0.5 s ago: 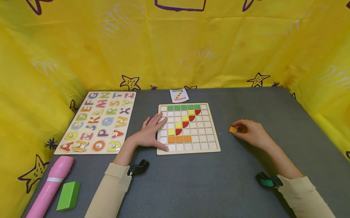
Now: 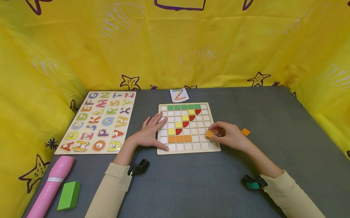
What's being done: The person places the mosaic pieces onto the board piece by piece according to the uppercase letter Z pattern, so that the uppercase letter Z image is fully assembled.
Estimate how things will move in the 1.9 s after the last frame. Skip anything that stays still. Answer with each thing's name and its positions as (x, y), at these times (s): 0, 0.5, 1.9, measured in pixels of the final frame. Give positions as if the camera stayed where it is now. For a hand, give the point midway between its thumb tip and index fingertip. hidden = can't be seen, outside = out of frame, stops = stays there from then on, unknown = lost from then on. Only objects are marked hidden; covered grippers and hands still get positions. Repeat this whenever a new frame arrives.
orange square mosaic tile: (209, 134) (197, 138) (196, 138)
right hand: (209, 136) (197, 140) (220, 134)

